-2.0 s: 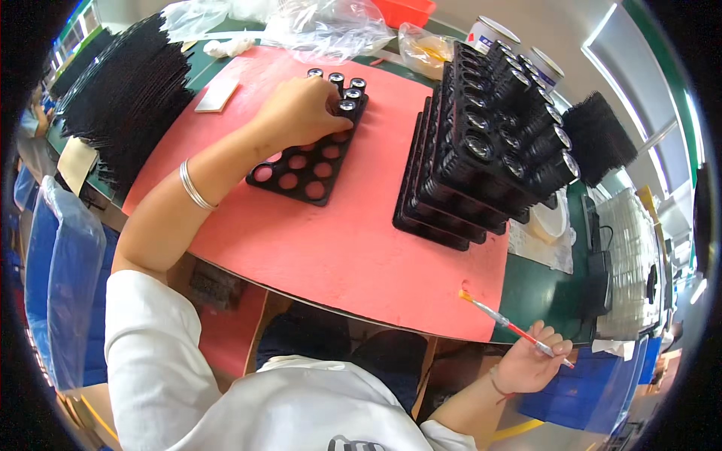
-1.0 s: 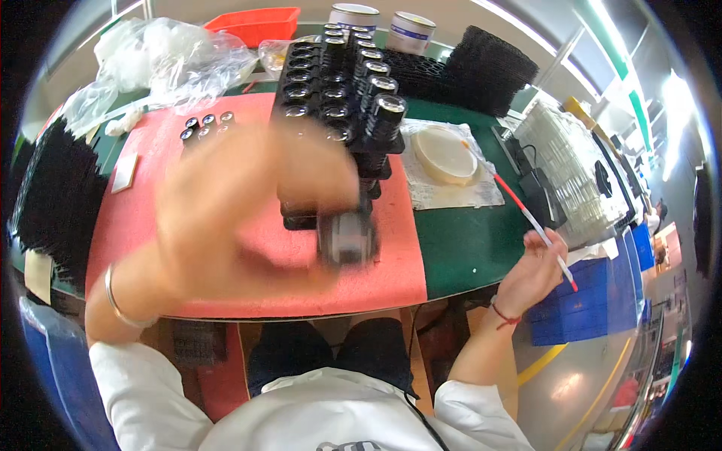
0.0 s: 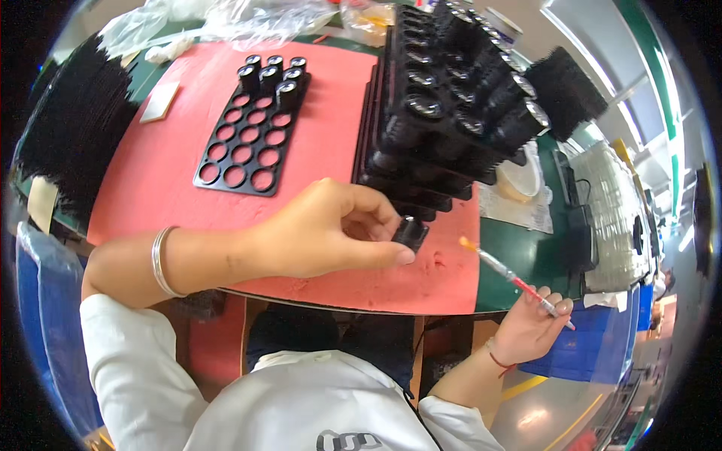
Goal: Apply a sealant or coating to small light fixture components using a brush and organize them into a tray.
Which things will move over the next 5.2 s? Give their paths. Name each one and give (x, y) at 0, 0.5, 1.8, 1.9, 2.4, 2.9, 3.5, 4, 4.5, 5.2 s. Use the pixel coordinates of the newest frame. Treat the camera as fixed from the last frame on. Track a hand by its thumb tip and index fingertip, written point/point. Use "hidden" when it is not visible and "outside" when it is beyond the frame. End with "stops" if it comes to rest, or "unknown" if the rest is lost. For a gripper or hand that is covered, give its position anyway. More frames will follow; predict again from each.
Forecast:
red-handled brush: (519, 283) (494, 284) (503, 287) (507, 290) (503, 290) (503, 290) (569, 251) (561, 229) (504, 298) (503, 281)
black cylindrical light component: (410, 233) (406, 237) (353, 290) (316, 219) (260, 92) stops
black cylindrical light component: (457, 27) (457, 27) (457, 27) (457, 27) (457, 27) (457, 27) (481, 189) (401, 257) (412, 238) (414, 252)
left hand: (401, 259)/(390, 245) (403, 261)/(387, 249) (321, 295)/(354, 272) (288, 226)/(311, 196) (259, 105)/(247, 96) (420, 33)/(387, 6) (440, 186)/(490, 141) (391, 281)/(397, 252) (409, 264)/(394, 254) (404, 272)/(415, 254)
right hand: (572, 314)/(559, 311) (558, 320)/(540, 313) (560, 320)/(546, 317) (560, 320)/(548, 318) (559, 316)/(546, 315) (561, 321)/(545, 317) (579, 276)/(577, 266) (588, 260)/(579, 249) (556, 331)/(551, 322) (548, 317)/(543, 310)

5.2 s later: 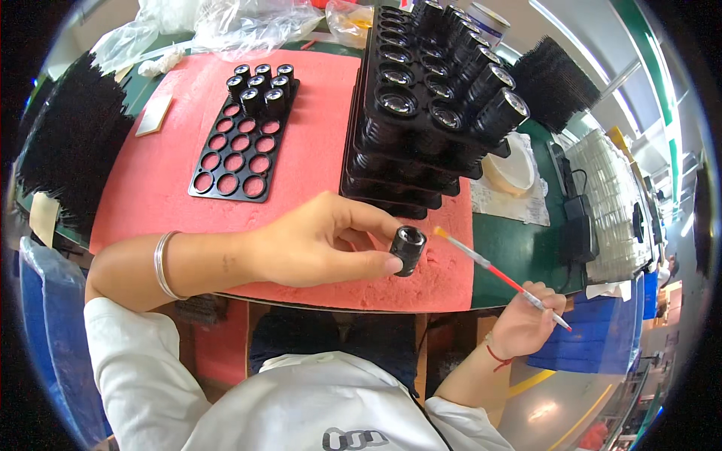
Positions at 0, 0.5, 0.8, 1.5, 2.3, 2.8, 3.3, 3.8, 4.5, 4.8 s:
red-handled brush: (502, 276) (515, 281) (513, 280) (502, 282) (563, 230) (570, 236) (501, 289) (502, 285) (516, 283) (515, 283)
black cylindrical light component: (407, 249) (235, 97) stops
black cylindrical light component: (428, 18) (428, 18) (428, 18) (428, 18) (389, 304) (403, 247) (413, 237) (416, 246) (273, 120) (270, 116)
left hand: (397, 269)/(408, 251) (235, 121)/(237, 97) (232, 112)/(224, 102) (397, 21)/outside (373, 301)/(403, 285) (397, 270)/(399, 243) (410, 260)/(393, 250) (410, 262)/(420, 245) (266, 140)/(259, 121) (268, 128)/(253, 119)
right hand: (549, 311)/(545, 304) (560, 310)/(553, 305) (558, 310)/(552, 305) (549, 307)/(543, 305) (571, 239)/(567, 233) (601, 277)/(591, 264) (562, 321)/(552, 314) (556, 312)/(546, 306) stops

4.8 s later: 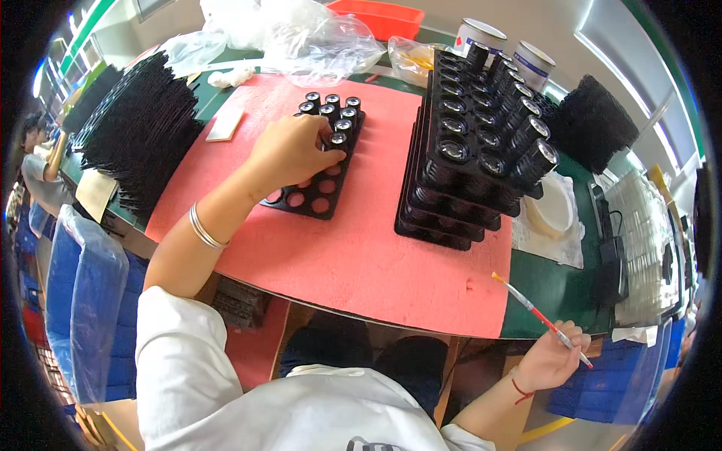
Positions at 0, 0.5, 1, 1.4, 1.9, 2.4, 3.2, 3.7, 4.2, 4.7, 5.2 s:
red-handled brush: (544, 319) (538, 320) (538, 310) (591, 292) (583, 273) (557, 314) (523, 318) (537, 317) (535, 316) (547, 306) (543, 308)
black cylindrical light component: (476, 58) (476, 58) (473, 28) (441, 333) (430, 287) (442, 275) (443, 280) (311, 134) (310, 141) (319, 142) (319, 142)
left hand: (335, 155)/(322, 144) (407, 93)/(384, 69) (479, 47)/(460, 23) (427, 322)/(450, 309) (412, 295)/(436, 276) (431, 297)/(425, 276) (433, 299)/(443, 275) (312, 157)/(302, 134) (305, 156)/(297, 141) (499, 429)/outside outside
right hand: (581, 349)/(574, 345) (578, 347)/(570, 344) (577, 343)/(569, 338) (605, 326)/(601, 317) (598, 284)/(590, 278) (595, 353)/(588, 347) (571, 353)/(562, 348) (574, 350)/(569, 347) (574, 350)/(568, 346) (582, 346)/(574, 343) (579, 346)/(574, 342)

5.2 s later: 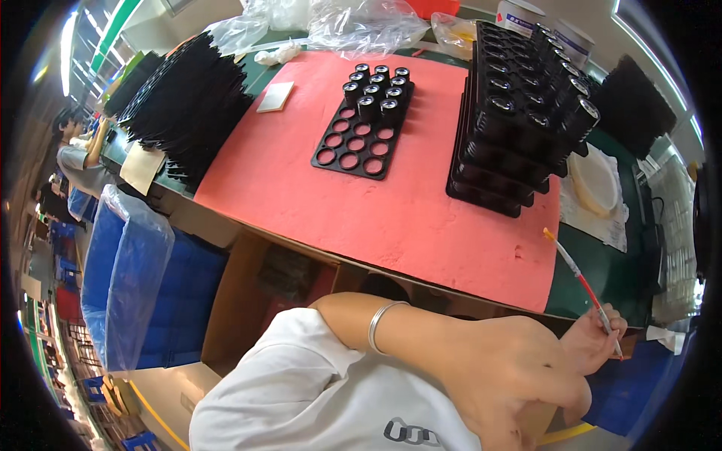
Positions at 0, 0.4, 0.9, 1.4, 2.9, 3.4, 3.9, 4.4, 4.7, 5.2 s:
red-handled brush: (587, 288) (586, 289) (582, 288) (581, 293) (641, 243) (569, 296) (570, 292) (583, 298) (558, 300) (551, 295)
black cylindrical light component: (578, 120) (578, 120) (578, 120) (578, 120) (485, 243) (492, 227) (493, 232) (465, 222) (475, 227) (474, 233)
left hand: (536, 446)/outside (549, 441)/outside (555, 443)/outside (574, 149)/(557, 113) (471, 259)/(478, 237) (491, 246)/(474, 237) (486, 242)/(491, 233) (448, 253)/(465, 223) (471, 252)/(457, 237) (470, 250)/(458, 238)
right hand: (618, 332)/(613, 327) (616, 334)/(612, 329) (615, 333)/(612, 328) (618, 330)/(610, 328) (666, 284)/(660, 270) (621, 330)/(608, 328) (617, 328)/(607, 324) (621, 331)/(613, 328) (605, 336)/(599, 328) (599, 331)/(591, 324)

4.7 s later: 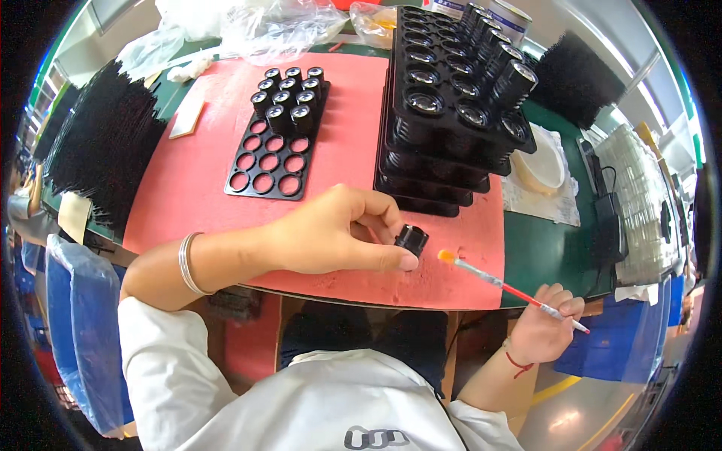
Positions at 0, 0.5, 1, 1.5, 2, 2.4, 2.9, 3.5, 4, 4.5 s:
red-handled brush: (514, 291) (505, 289) (509, 284) (528, 296) (527, 297) (524, 296) (601, 242) (587, 229) (574, 253) (540, 280)
black cylindrical light component: (411, 241) (411, 247) (411, 248) (257, 116) (254, 119) (263, 119) stops
black cylindrical light component: (513, 86) (513, 86) (513, 86) (513, 86) (513, 86) (513, 86) (483, 73) (433, 271) (434, 239) (386, 231)
left hand: (410, 270)/(392, 253) (409, 269)/(393, 254) (402, 263)/(413, 249) (259, 135)/(252, 120) (258, 129)/(243, 118) (246, 116)/(229, 101) (498, 94)/(463, 54) (413, 278)/(437, 255) (430, 261)/(432, 233) (385, 243)/(387, 214)
right hand: (571, 320)/(563, 312) (563, 318)/(554, 310) (565, 315)/(555, 310) (576, 314)/(568, 314) (577, 313)/(568, 312) (578, 316)/(567, 313) (602, 280)/(604, 270) (594, 230)/(590, 230) (615, 293)/(605, 284) (587, 293)/(571, 290)

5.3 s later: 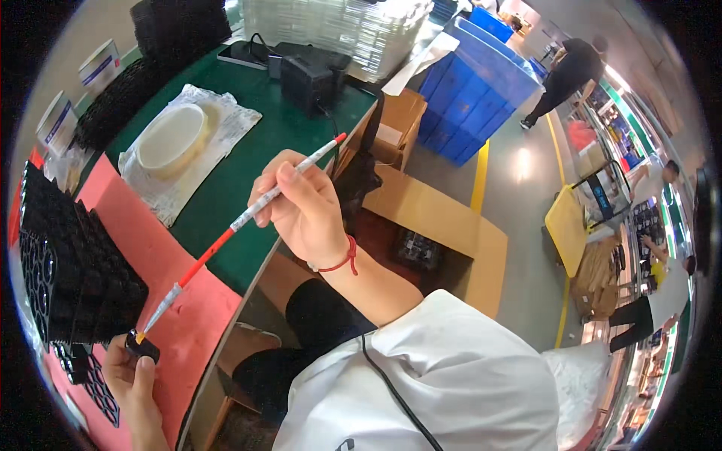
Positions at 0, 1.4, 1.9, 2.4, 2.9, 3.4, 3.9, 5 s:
red-handled brush: (233, 228) (259, 239) (254, 239) (275, 216) (236, 245) (245, 249) (259, 235) (248, 233)
black cylindrical light component: (142, 346) (151, 334) (157, 338) (140, 380) (88, 372) (87, 370) (85, 368) hidden
left hand: (144, 355)/(136, 342) (160, 353)/(162, 348) (162, 358)/(163, 337) (149, 390)/(125, 371) (95, 372)/(86, 364) (97, 367)/(95, 373) (96, 367)/(94, 376) (38, 236)/(24, 243)
right hand: (292, 164)/(273, 185) (322, 185)/(309, 198) (313, 186)/(303, 199) (332, 166)/(329, 181) (285, 192)/(273, 209) (307, 185)/(300, 197) (323, 174)/(314, 193) (304, 159)/(298, 178)

